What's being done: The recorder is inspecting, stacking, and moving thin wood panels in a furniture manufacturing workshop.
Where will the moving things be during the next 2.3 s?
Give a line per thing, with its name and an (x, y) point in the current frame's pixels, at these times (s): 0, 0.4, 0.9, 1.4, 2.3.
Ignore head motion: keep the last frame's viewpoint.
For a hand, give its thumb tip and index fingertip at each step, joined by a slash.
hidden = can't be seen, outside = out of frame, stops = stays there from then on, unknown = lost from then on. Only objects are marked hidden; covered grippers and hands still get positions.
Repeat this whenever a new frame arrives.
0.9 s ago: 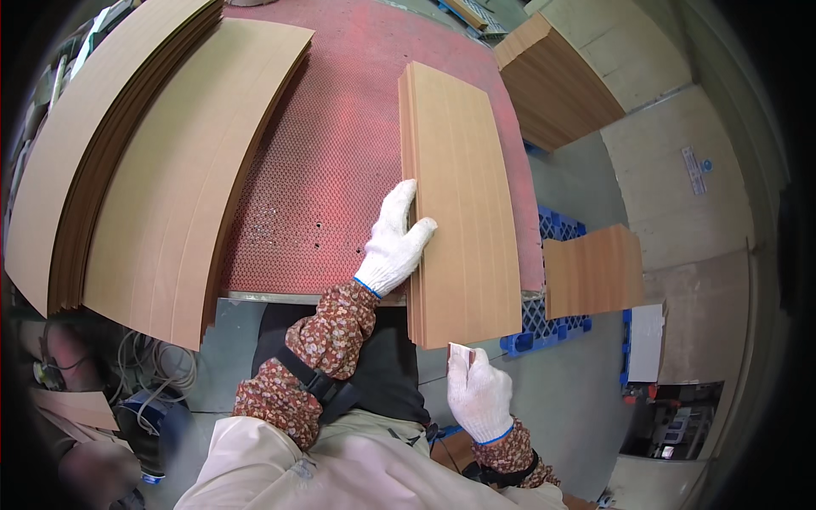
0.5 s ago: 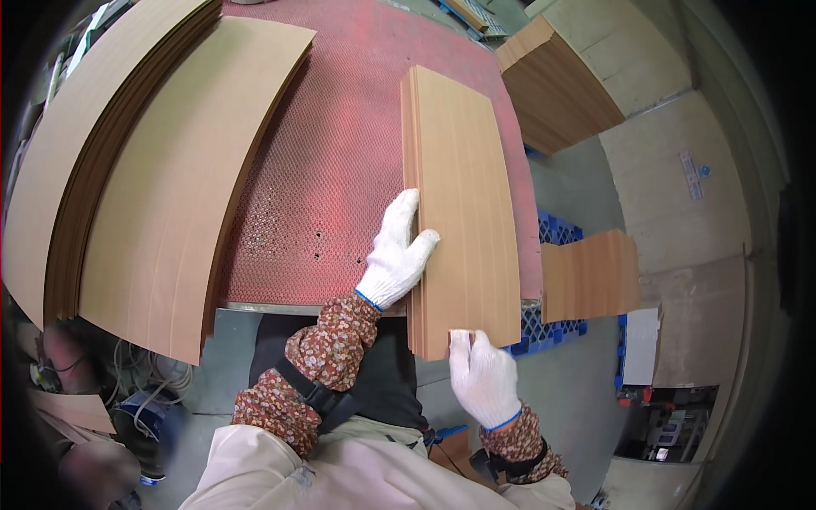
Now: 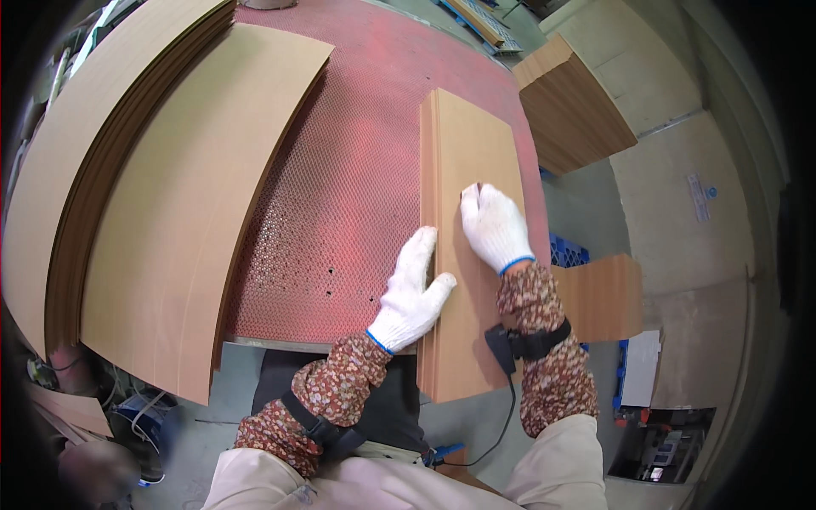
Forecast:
small folded sandpaper piece: (479, 189) (469, 121) (463, 90) (471, 101) (455, 191)
left hand: (443, 280)/(428, 234) (444, 301)/(425, 250) unknown
right hand: (469, 190)/(474, 201) (462, 124)/(465, 133) (453, 100)/(459, 103) (462, 101)/(467, 115) (448, 193)/(458, 208)

